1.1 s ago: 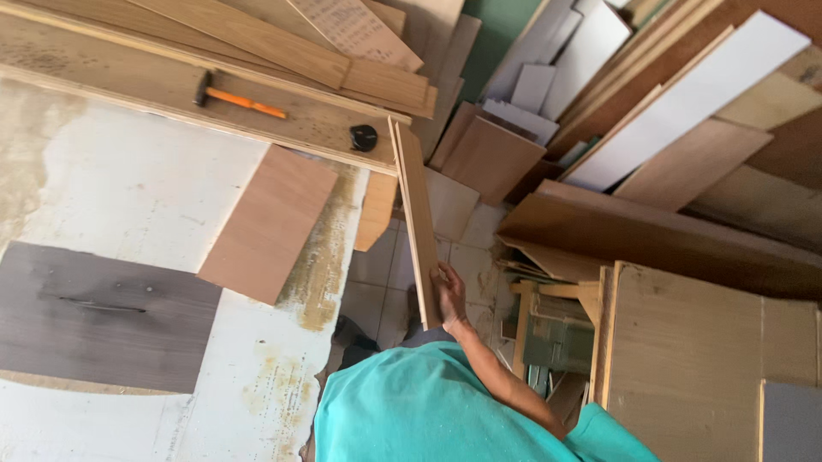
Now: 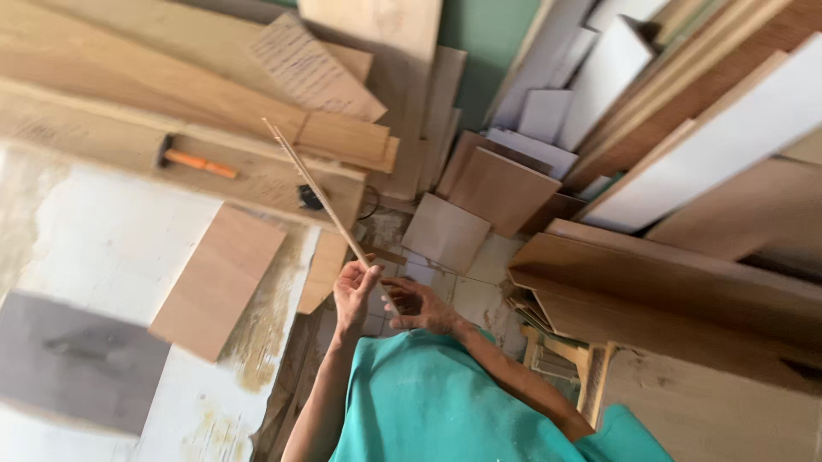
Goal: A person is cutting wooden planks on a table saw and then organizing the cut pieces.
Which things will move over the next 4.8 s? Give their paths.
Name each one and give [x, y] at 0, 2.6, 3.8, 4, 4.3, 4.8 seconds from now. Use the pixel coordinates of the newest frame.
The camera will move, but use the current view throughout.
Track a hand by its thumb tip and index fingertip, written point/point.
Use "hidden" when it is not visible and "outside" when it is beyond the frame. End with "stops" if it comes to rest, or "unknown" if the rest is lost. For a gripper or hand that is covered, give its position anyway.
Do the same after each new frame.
stack of short wooden planks: [330, 214] [119, 147] stops
long wooden plank: [161, 80] [154, 66] [150, 52] [124, 61] outside outside
left hand: [377, 269]/[372, 275] [321, 387]/[319, 388] [315, 385]/[311, 386] [303, 380]/[305, 379] [233, 342]/[226, 347] outside
right hand: [391, 333]/[381, 287] [257, 144]/[264, 98] [273, 125]/[264, 89] [257, 133]/[255, 110] [269, 225]/[263, 208] [196, 270]/[196, 259]

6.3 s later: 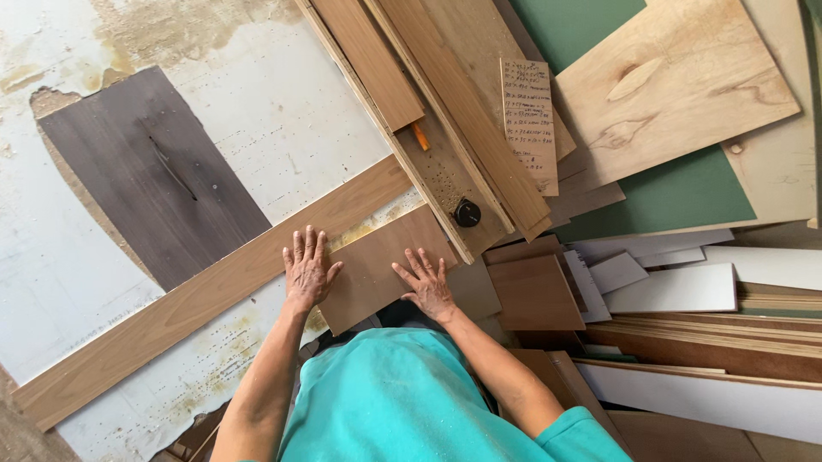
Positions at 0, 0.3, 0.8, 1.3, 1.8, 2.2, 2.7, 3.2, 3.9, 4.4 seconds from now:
reddish-brown push board: [385, 267] [382, 254] [374, 244] [355, 229] [349, 206] [328, 179] [304, 140] [273, 96] [268, 87] [268, 87]
long wooden plank: [218, 290] [214, 278] [206, 266] [193, 246] [171, 214] [158, 177] [38, 199] stops
short cut wooden plank: hidden hidden hidden hidden hidden hidden [238, 90] [214, 38] outside outside
left hand: [342, 269]/[323, 240] [345, 256]/[321, 225] [339, 249]/[318, 217] [331, 233]/[309, 203] [314, 211]/[292, 179] [296, 184]/[273, 152] [271, 144]/[247, 111] [224, 68]/[219, 61] outside [266, 286]/[271, 288]
right hand: [404, 302]/[391, 269] [397, 284]/[382, 251] [392, 273]/[376, 241] [383, 258]/[366, 227] [367, 236]/[350, 203] [349, 209]/[333, 176] [327, 173]/[308, 138] [298, 129]/[278, 91] [352, 43]/[356, 46] [374, 90]/[380, 74]

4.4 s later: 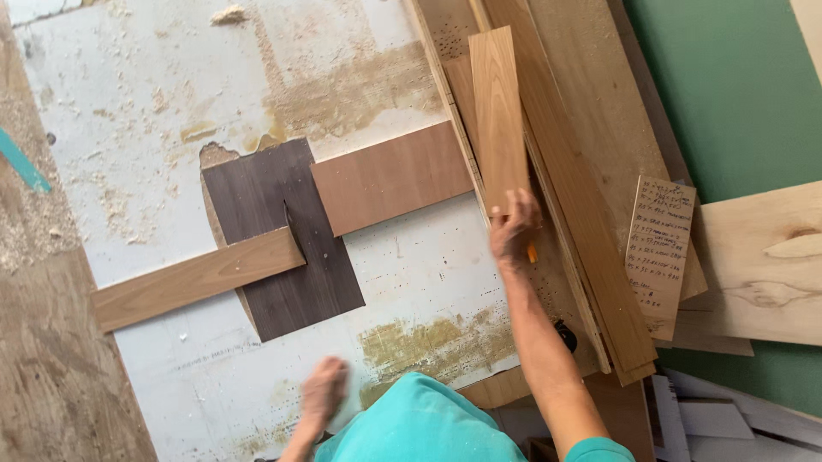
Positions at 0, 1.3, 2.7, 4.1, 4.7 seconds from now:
reddish-brown push board: [392, 177] [392, 177] [452, 364] [450, 338] [443, 324]
long wooden plank: [199, 278] [199, 278] [264, 419] [402, 299] [399, 284]
left hand: [346, 371]/[350, 373] [206, 337]/[180, 324] [282, 434]/[261, 392] [427, 314]/[428, 291] [437, 308]/[432, 277]
right hand: [498, 209]/[509, 195] [482, 195]/[498, 164] [458, 416]/[456, 385] [456, 383]/[455, 349] [454, 371]/[452, 334]

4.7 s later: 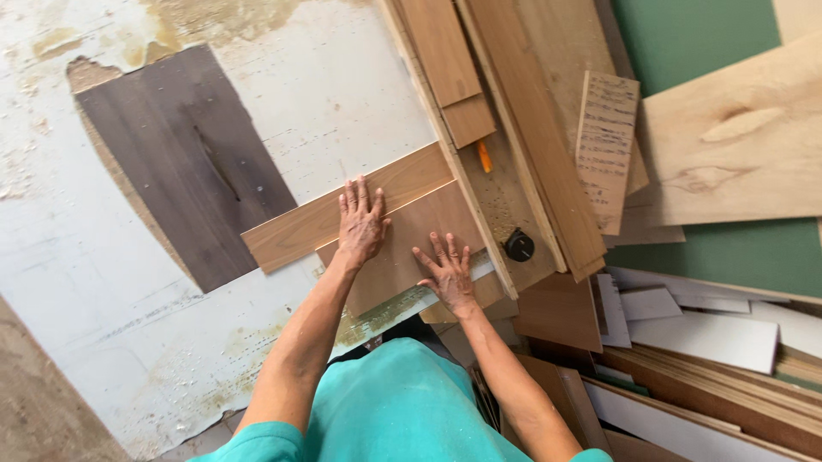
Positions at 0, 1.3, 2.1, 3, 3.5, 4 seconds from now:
reddish-brown push board: [401, 246] [339, 113] [325, 115] [325, 115] [358, 188] [358, 295]
long wooden plank: [347, 208] [287, 55] outside [433, 7] [435, 20] [435, 20]
left hand: [392, 228]/[382, 197] [324, 74]/[313, 36] outside [413, 195]/[379, 165] [440, 273]/[413, 227] [349, 344]/[323, 303]
right hand: [416, 289]/[410, 253] [355, 150]/[345, 106] [408, 72]/[460, 13] [447, 101]/[482, 78] [364, 173]/[380, 130] [381, 307]/[396, 266]

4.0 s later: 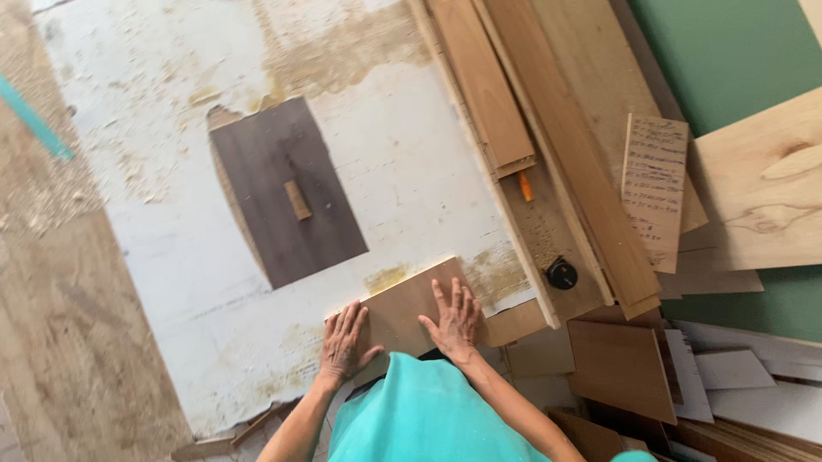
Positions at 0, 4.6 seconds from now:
reddish-brown push board: [401, 314] [502, 289]
left hand: [387, 352]/[367, 309] [430, 400]/[418, 394]
right hand: [419, 321]/[435, 282] [514, 248]/[514, 228]

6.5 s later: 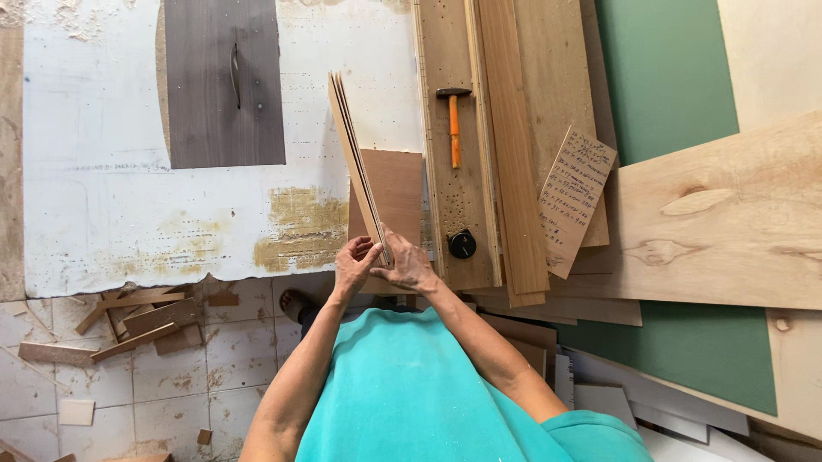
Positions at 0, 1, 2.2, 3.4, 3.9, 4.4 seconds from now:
stack of short wooden planks: [360, 171] [387, 190] [407, 209] [565, 45] [566, 68] [566, 68]
left hand: [388, 243]/[374, 235] [414, 254]/[395, 221] [424, 255]/[407, 234] unknown
right hand: [368, 269]/[380, 226] [410, 308]/[413, 268] [404, 329]/[408, 270] [549, 120]/[586, 118] [534, 253]/[550, 245] [525, 297]/[534, 294]

